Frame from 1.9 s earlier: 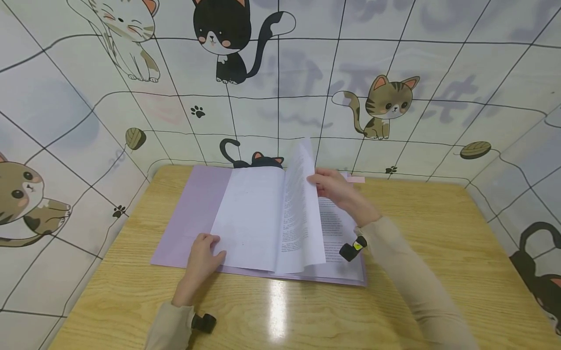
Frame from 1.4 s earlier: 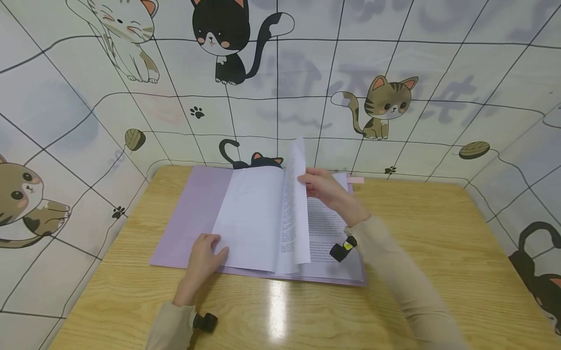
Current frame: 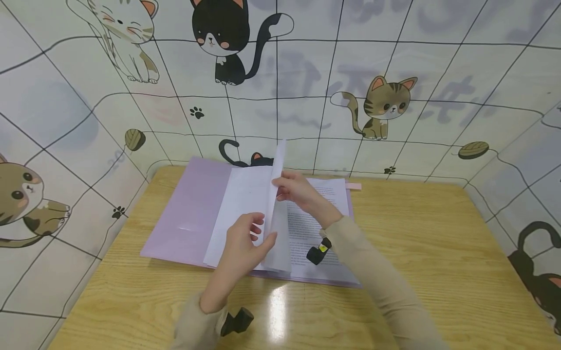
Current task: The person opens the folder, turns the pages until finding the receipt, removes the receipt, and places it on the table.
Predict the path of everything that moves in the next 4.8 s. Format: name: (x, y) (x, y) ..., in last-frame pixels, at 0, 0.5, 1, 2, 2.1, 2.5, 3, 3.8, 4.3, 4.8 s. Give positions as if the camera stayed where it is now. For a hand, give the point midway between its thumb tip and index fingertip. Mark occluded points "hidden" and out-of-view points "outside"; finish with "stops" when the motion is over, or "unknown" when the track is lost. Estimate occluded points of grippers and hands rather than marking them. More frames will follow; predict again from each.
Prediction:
white page with small print: (276, 207) (273, 216) (260, 212) (250, 217) stops
left hand: (273, 228) (258, 226) (237, 226) (216, 232) (216, 234) (215, 237) (215, 239) (219, 244) (226, 245) (226, 245)
right hand: (275, 182) (272, 182) (277, 184) (300, 187) (304, 187) (321, 184) (341, 179) (350, 169) stops

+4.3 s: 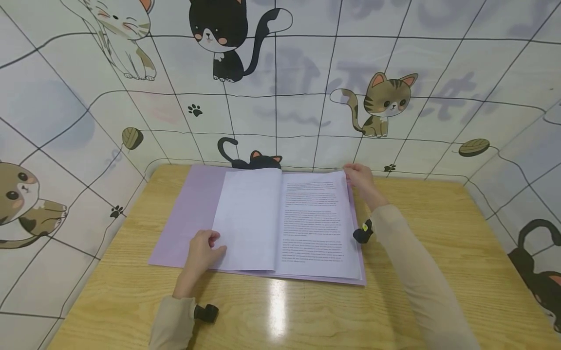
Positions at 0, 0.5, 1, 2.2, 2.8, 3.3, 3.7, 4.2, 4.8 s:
white page with small print: (315, 222) (314, 222) (314, 220) (315, 216) (314, 215) (311, 213) (310, 212) (306, 209) (303, 209)
left hand: (225, 244) (225, 245) (225, 245) (225, 244) (225, 245) (225, 244) (226, 243) (236, 239) (267, 242)
right hand: (349, 168) (350, 167) (350, 170) (336, 189) (333, 193) (330, 199) (325, 196) (318, 191) (313, 188)

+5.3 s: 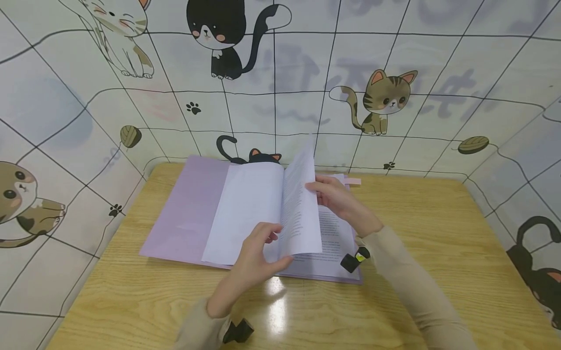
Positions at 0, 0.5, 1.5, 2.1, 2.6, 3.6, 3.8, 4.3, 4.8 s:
white page with small print: (299, 207) (296, 205) (279, 203) (263, 207) (257, 210) (251, 214) stops
white page with small print: (331, 227) (331, 227) (331, 227) (331, 227) (331, 227) (331, 227) (331, 227) (331, 227) (315, 218)
left hand: (291, 244) (298, 239) (268, 229) (243, 231) (232, 235) (221, 239) (220, 240) (219, 241) (224, 248)
right hand: (307, 185) (301, 184) (303, 184) (313, 187) (321, 187) (332, 187) (334, 187) (338, 182) (350, 171)

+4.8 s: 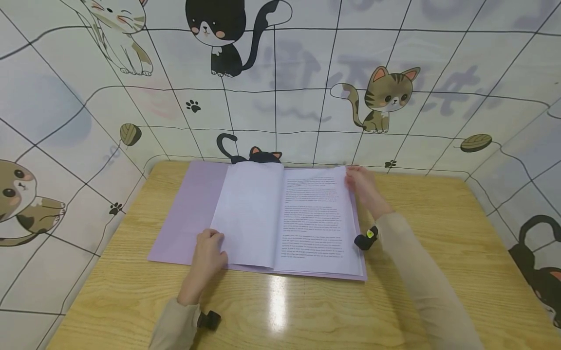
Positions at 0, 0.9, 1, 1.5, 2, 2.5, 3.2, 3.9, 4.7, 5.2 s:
white page with small print: (316, 219) (315, 217) (315, 217) (314, 215) (313, 212) (311, 209) (304, 207) (297, 204) (292, 202) (284, 201)
left hand: (225, 247) (226, 244) (226, 244) (225, 244) (226, 244) (226, 244) (226, 244) (226, 244) (247, 235) (269, 226)
right hand: (351, 170) (348, 167) (347, 167) (341, 173) (335, 178) (329, 182) (319, 182) (307, 179) (298, 176) (288, 176)

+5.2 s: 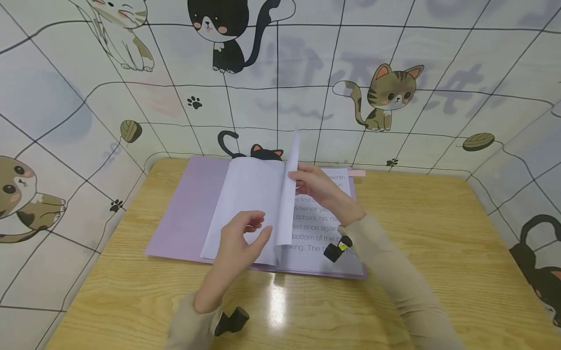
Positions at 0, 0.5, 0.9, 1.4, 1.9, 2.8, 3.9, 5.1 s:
white page with small print: (287, 199) (283, 198) (277, 197) (270, 206) (260, 205) (251, 209) stops
left hand: (271, 224) (287, 221) (270, 215) (254, 213) (233, 218) (218, 230) (217, 235) (221, 241)
right hand: (290, 174) (284, 174) (281, 176) (284, 180) (293, 183) (317, 182) (353, 164) (350, 161)

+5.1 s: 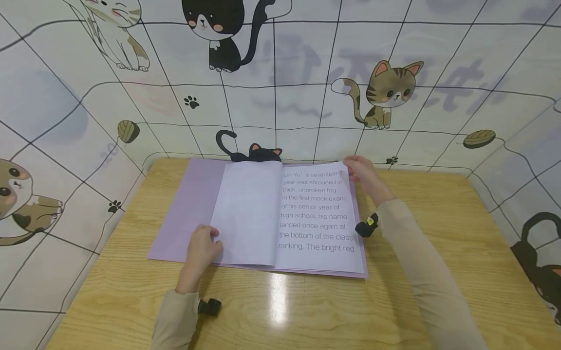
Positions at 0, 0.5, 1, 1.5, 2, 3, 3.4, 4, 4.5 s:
white page with large print: (316, 215) (316, 212) (315, 210) (313, 208) (311, 207) (306, 204) (301, 202) (294, 200) (284, 197)
left hand: (220, 241) (224, 239) (224, 240) (224, 240) (224, 240) (225, 236) (239, 227) (275, 223) (291, 225)
right hand: (349, 160) (346, 164) (336, 174) (332, 180) (327, 184) (318, 184) (311, 179) (298, 174) (284, 179)

